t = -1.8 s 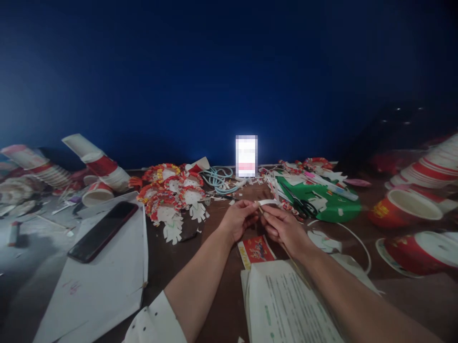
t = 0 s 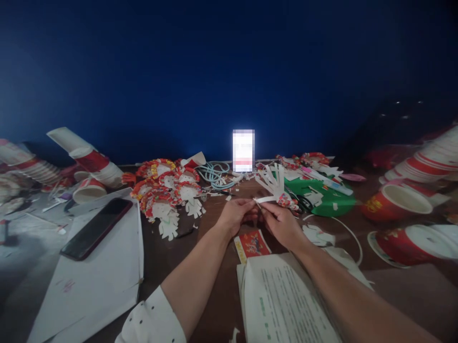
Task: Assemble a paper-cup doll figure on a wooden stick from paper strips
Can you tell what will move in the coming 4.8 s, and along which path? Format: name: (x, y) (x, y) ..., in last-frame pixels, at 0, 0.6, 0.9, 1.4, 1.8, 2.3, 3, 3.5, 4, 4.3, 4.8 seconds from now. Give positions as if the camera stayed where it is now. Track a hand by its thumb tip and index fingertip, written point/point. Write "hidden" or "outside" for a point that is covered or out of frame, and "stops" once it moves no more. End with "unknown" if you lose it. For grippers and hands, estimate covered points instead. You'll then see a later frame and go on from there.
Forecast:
thin wooden stick: (271, 233) (270, 240) (268, 240) (268, 241) (267, 242) (265, 241) stops

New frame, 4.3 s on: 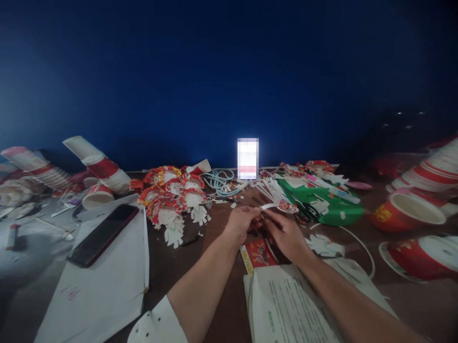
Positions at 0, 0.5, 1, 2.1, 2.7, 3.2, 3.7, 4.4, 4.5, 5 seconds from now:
thin wooden stick: (270, 249) (270, 248) (272, 250) (281, 244) stops
left hand: (265, 206)/(258, 212) (262, 209)/(260, 212) (259, 212)/(260, 214) (270, 215)/(265, 218) (267, 215)/(267, 217) (271, 211)/(265, 218) (272, 208)/(260, 217) (268, 205)/(259, 215) (267, 205)/(260, 214) (270, 207)/(266, 214)
right hand: (266, 219)/(258, 209) (265, 219)/(259, 209) (265, 221)/(258, 210) (268, 211)/(266, 220) (268, 211)/(265, 216) (269, 210)/(266, 220) (270, 212)/(265, 221) (265, 216)/(258, 215) stops

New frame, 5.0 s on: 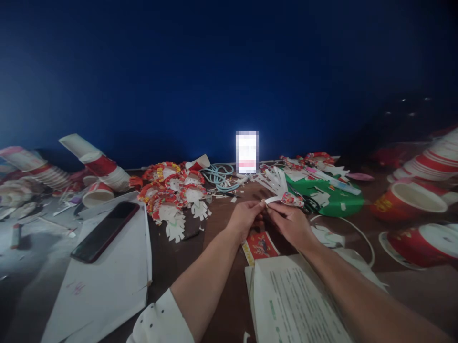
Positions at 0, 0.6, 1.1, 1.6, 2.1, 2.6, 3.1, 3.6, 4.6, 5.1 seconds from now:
white and red fringed paper-cup cutout: (283, 193) (274, 189) (279, 191) (278, 191) (281, 191) (281, 193) (277, 191) (277, 191) (277, 191) (267, 199)
thin wooden stick: (282, 237) (272, 243) (272, 242) (271, 241) (272, 240) (274, 241) (271, 241) (272, 241) (277, 240) (272, 242)
right hand: (268, 209)/(260, 206) (267, 212)/(259, 207) (266, 211)/(259, 204) (262, 210)/(257, 206) (265, 208)/(260, 211) (266, 210)/(259, 207) (265, 210)/(259, 208) (263, 210)/(258, 214) (266, 208)/(265, 218) (267, 210)/(261, 213)

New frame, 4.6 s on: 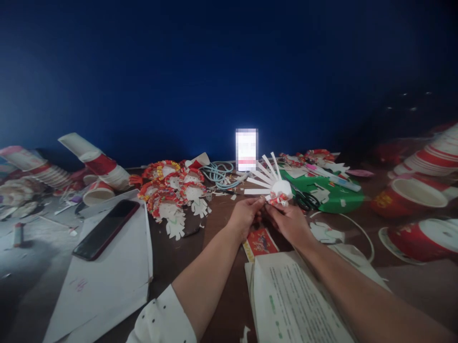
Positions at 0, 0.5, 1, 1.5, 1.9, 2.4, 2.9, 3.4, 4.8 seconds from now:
white and red fringed paper-cup cutout: (277, 188) (266, 196) (273, 191) (274, 191) (272, 190) (261, 202) (268, 194) (271, 192) (265, 193)
thin wooden stick: (276, 236) (272, 239) (271, 239) (284, 239) (291, 245) (283, 241) (285, 242) stops
left hand: (269, 196)/(266, 205) (269, 198)/(265, 206) (268, 196)/(261, 207) (269, 195)/(261, 207) (268, 194)/(261, 206) (271, 200)/(268, 205) (267, 200)/(263, 205) (265, 194)/(258, 203) (262, 194)/(257, 201)
right hand: (266, 205)/(265, 215) (266, 206)/(260, 210) (265, 206)/(267, 217) (265, 205)/(272, 220) (266, 202)/(271, 214) (266, 208)/(257, 204) (265, 207)/(265, 215) (261, 206)/(268, 214) (260, 212)/(261, 210)

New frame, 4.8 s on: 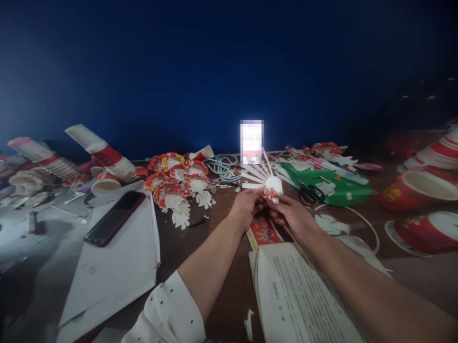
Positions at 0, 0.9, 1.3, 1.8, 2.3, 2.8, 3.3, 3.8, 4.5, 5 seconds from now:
white and red fringed paper-cup cutout: (270, 185) (270, 183) (271, 185) (270, 185) (272, 182) (267, 177) (274, 175) (262, 175) (281, 178) (283, 180)
left hand: (267, 186)/(262, 192) (269, 186)/(264, 193) (270, 184)/(262, 192) (269, 183)/(263, 191) (266, 180)/(261, 191) (255, 182)/(257, 191) (257, 187)/(258, 190) (253, 186)/(255, 189) (262, 187)/(262, 192) (261, 185)/(261, 193)
right hand: (265, 203)/(266, 201) (265, 203)/(265, 201) (265, 202)/(266, 201) (265, 202)/(267, 202) (266, 201)/(267, 198) (268, 200)/(267, 194) (275, 195)/(277, 188) (265, 202)/(263, 197) (268, 200)/(265, 188) (268, 201)/(264, 189)

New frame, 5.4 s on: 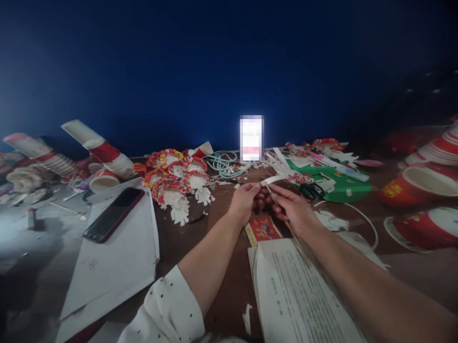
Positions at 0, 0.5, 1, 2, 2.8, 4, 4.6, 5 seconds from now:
thin wooden stick: (289, 225) (290, 226) (291, 226) (288, 226) (276, 228) (288, 229) (293, 231) (295, 233)
left hand: (263, 182)/(262, 187) (266, 184)/(262, 189) (266, 180)/(261, 189) (268, 183)/(267, 186) (267, 184)/(264, 190) (274, 185)/(271, 191) stops
right hand: (268, 195)/(266, 183) (269, 196)/(266, 185) (269, 195)/(267, 185) (265, 195)/(263, 188) (266, 197)/(267, 192) (266, 193)/(268, 201) (269, 193)/(272, 201) (270, 192)/(273, 200)

